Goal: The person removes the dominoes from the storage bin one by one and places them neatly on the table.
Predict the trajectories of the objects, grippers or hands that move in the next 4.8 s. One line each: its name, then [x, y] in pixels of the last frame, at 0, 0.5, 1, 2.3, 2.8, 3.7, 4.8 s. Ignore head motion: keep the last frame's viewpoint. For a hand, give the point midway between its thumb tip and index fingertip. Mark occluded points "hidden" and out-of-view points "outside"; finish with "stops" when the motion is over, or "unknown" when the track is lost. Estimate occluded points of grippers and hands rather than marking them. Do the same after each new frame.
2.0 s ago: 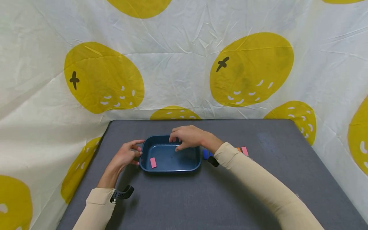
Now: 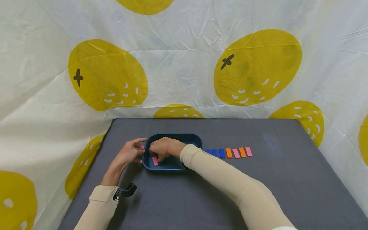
pink domino: [155, 161] [157, 160] [160, 157] [182, 147] [191, 145] [215, 141] [251, 145]
right hand: [160, 161] [161, 161] [163, 159] [186, 150] [195, 147] [219, 143] [256, 147]

